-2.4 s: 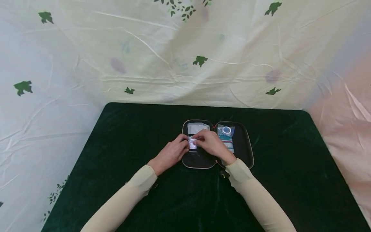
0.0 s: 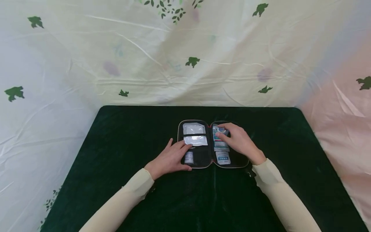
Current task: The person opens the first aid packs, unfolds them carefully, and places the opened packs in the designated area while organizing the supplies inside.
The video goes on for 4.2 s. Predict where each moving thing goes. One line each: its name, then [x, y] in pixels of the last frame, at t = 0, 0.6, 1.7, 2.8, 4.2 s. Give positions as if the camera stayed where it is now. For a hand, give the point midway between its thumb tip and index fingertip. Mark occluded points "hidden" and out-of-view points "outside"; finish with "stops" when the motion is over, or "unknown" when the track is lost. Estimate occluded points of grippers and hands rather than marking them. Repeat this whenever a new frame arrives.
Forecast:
small white medical tape roll: [221, 130] [221, 129] [220, 129] [203, 137] [199, 147]
right hand: [218, 131] [224, 126] [222, 129] [204, 134] [200, 145]

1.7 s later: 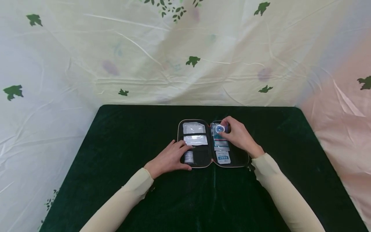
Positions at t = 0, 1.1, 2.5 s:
small white medical tape roll: [220, 129] [203, 136] [199, 147]
right hand: [222, 128] [204, 133] [200, 145]

